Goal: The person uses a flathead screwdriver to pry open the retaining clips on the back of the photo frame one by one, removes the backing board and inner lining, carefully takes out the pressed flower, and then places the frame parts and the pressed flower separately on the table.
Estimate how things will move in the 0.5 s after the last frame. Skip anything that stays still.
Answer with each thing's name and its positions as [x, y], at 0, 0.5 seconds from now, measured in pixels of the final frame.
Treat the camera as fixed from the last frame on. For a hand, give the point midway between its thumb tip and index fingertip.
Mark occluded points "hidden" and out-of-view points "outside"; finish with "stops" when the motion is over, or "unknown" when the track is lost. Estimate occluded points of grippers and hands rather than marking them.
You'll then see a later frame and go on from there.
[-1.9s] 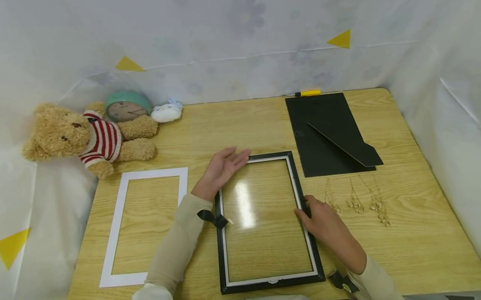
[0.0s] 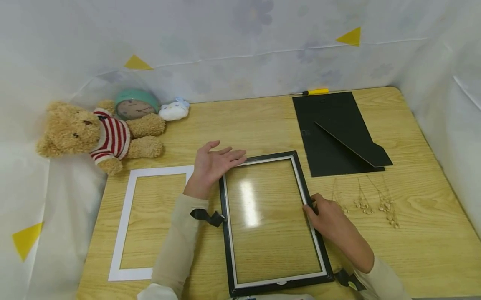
left hand: [228, 144] [218, 140]

